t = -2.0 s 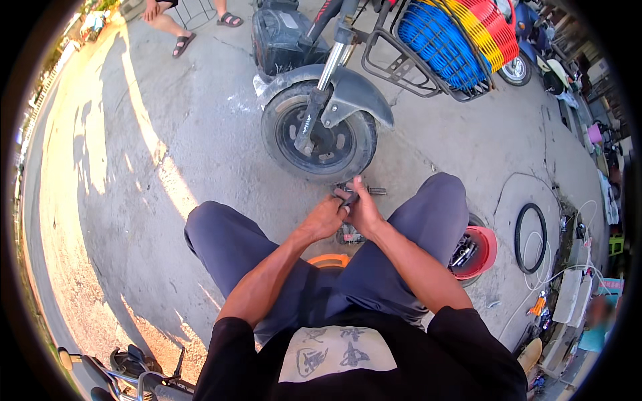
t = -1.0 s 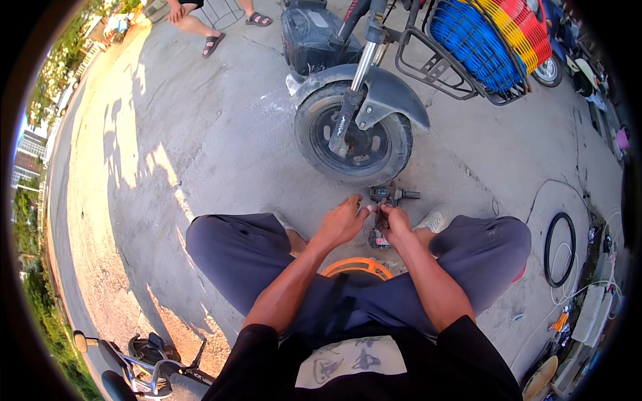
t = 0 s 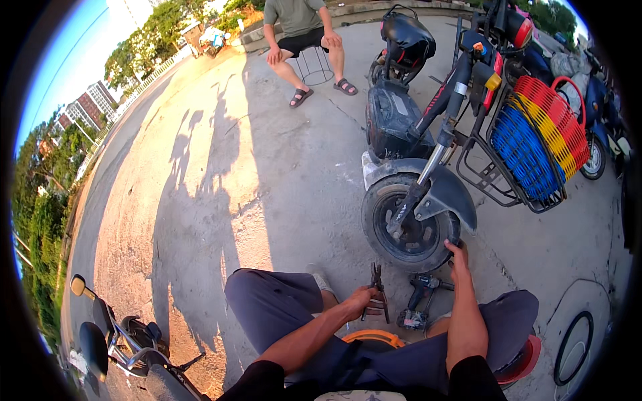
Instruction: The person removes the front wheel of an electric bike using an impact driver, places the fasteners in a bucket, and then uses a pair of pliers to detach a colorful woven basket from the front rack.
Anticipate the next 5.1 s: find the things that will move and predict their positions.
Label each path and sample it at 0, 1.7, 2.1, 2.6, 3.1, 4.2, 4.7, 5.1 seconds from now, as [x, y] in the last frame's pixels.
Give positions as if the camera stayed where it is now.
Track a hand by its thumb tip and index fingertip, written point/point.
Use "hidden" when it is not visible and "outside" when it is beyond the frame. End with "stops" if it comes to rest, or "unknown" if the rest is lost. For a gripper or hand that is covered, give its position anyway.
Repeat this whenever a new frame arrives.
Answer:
dark metal pliers: [377, 289] [388, 223] [381, 228] [375, 225] hidden hidden hidden hidden
cordless impact driver: [418, 299] [418, 299] [418, 299] [418, 299] [418, 299] [443, 300] [432, 294] [432, 294]
front wheel with black tire: [409, 223] [400, 233] [402, 238] [393, 240] [395, 232] stops
bike steering fork with fender and colorful basket: [442, 188] [431, 187] [433, 190] [420, 194] [406, 191] stops
deep impact socket: [446, 286] [446, 286] [446, 286] [446, 286] [446, 286] [438, 257] [425, 250] [424, 249]
left hand: [378, 292]/[384, 291] [387, 234]/[388, 235] [382, 237]/[381, 238] [370, 234]/[372, 225] [358, 232]/[361, 223] stops
right hand: [446, 243]/[454, 238] [416, 262]/[422, 254] [414, 267]/[418, 260] [389, 262]/[397, 251] [406, 281]/[420, 271] [440, 287]/[439, 292] [441, 275]/[428, 280] [431, 280]/[432, 284]

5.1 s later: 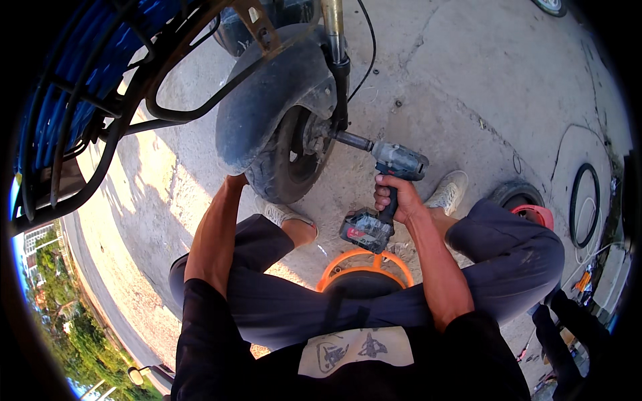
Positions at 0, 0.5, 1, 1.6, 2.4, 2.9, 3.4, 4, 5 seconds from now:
dark metal pliers: hidden hidden hidden hidden hidden hidden hidden [267, 174] [278, 184]
cordless impact driver: [388, 192] [388, 195] [388, 196] [388, 196] [388, 195] [398, 198] [386, 194] [377, 189] [354, 209]
front wheel with black tire: [290, 151] [290, 151] [290, 151] [290, 151] [290, 151] [290, 151] [290, 151] [286, 169] [312, 134]
bike steering fork with fender and colorful basket: [275, 92] [275, 92] [275, 92] [275, 92] [275, 92] [275, 92] [275, 92] [284, 101] [332, 61]
deep impact socket: [352, 140] [353, 141] [354, 141] [355, 142] [355, 142] [372, 143] [358, 140] [376, 152] hidden
left hand: [266, 150]/[266, 140] [267, 148]/[268, 139] [267, 148]/[268, 140] [267, 150]/[269, 142] [266, 150]/[269, 143] [264, 152]/[267, 146] [267, 152]/[271, 146] [279, 148]/[285, 144] [307, 133]/[297, 145]
right hand: [379, 179]/[382, 182] [378, 180]/[383, 184] [378, 180]/[384, 184] [379, 181]/[384, 185] [380, 181]/[384, 185] [394, 183]/[396, 187] [384, 180]/[385, 184] [373, 192]/[383, 183] [377, 139]/[395, 118]

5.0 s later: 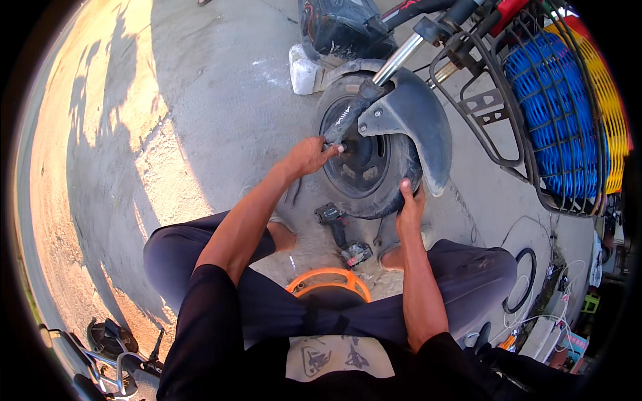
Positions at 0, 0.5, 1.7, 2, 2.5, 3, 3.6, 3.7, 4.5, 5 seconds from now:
front wheel with black tire: [365, 152] [365, 142] [375, 146] [366, 140] [367, 139] [381, 147] [381, 145] [382, 145] [346, 142] [357, 141]
bike steering fork with fender and colorful basket: [411, 108] [420, 109] [435, 121] stops
long steel axle bolt: [337, 148] [340, 156] [325, 165] [327, 164] [322, 165] [322, 156] [318, 155] [319, 156] [317, 159] [318, 165]
left hand: [341, 149]/[319, 154] [344, 156]/[334, 171] [337, 164]/[320, 173] [336, 166]/[319, 175] [331, 169]/[318, 175] [337, 166]/[326, 167] [336, 161]/[318, 166] [336, 161]/[318, 166] [333, 166]/[317, 170] [326, 177]/[308, 182]
right hand: [407, 179]/[414, 168] [402, 163]/[423, 159] [387, 169]/[414, 165] [378, 175]/[389, 173] [384, 169]/[396, 168] [395, 165]/[411, 163] [393, 160]/[406, 162] [393, 160]/[405, 162] [357, 184]/[361, 185] [367, 179]/[374, 176]

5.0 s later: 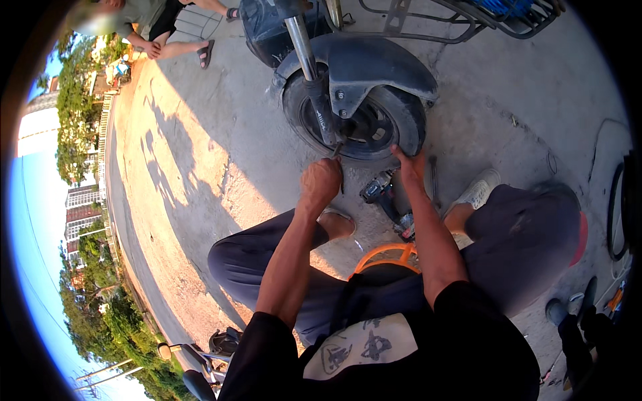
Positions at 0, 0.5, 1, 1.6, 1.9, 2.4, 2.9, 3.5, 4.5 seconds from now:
front wheel with black tire: [353, 117] [360, 121] [359, 121] [350, 126] [352, 126] [351, 135] [341, 140] [348, 138] [408, 142]
bike steering fork with fender and colorful basket: [371, 63] [371, 63] [371, 63] [371, 63] [371, 63] [371, 63] [364, 80] [369, 63] [381, 58]
long steel axle bolt: [336, 153] [287, 173] [292, 109] stops
left hand: [340, 163]/[331, 172] [281, 193]/[285, 208] [312, 158]/[305, 149] [295, 139]/[298, 138] [296, 148]/[301, 147] [351, 141]/[316, 112] [348, 151]/[328, 135] [297, 149]/[301, 156] [324, 134]/[338, 136]
right hand: [392, 145]/[408, 137] [383, 154]/[412, 138] [375, 164]/[407, 146] [383, 148]/[404, 116] [379, 159]/[394, 129] [363, 169]/[389, 135] [335, 172]/[369, 150] [373, 162]/[396, 128] [450, 168]/[452, 136]

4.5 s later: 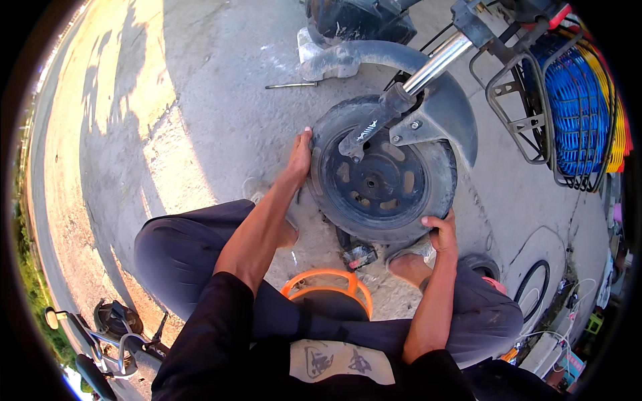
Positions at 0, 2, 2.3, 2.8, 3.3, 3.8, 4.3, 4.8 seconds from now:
front wheel with black tire: [379, 174] [393, 186] [393, 186] [392, 184] [412, 207] [466, 175] stops
left hand: [307, 129]/[313, 136] [326, 135]/[333, 146] [324, 134]/[333, 145] [324, 145]/[332, 152] [357, 168]/[361, 179] [415, 200]/[409, 192] [356, 215]/[354, 203] [294, 216]/[296, 195]
right hand: [426, 222]/[433, 193] [463, 205]/[452, 199] [461, 211]/[448, 204] [462, 202]/[450, 198] [469, 216]/[454, 222] [475, 212]/[477, 213] [479, 162]/[465, 158] [414, 190]/[421, 185]

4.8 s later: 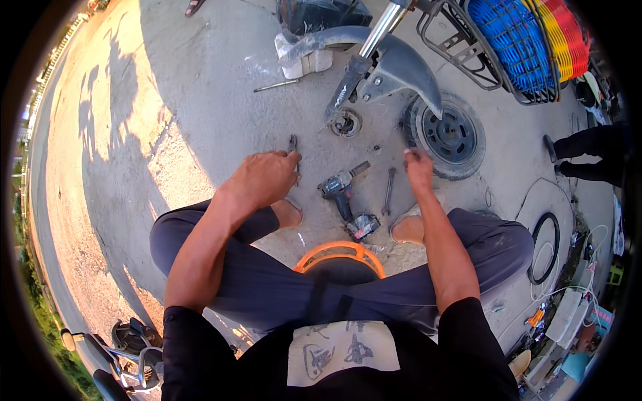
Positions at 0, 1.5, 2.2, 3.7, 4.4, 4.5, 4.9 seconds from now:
cordless impact driver: [344, 204] [356, 206] hidden hidden hidden hidden [363, 211]
slim steel socket tool: hidden hidden hidden [458, 250] [464, 256] [469, 253] [519, 225]
left hand: [288, 179]/[287, 163] [268, 184]/[269, 178] [340, 180]/[333, 172] [344, 191]/[339, 188] [335, 187]/[330, 188] [329, 182]/[323, 183] [433, 192]/[446, 163]
right hand: [398, 154]/[404, 150] [345, 223]/[355, 210] [451, 230]/[480, 202] [455, 257]/[459, 259] [468, 249]/[465, 252] [477, 251]/[473, 250] [524, 247]/[524, 236]

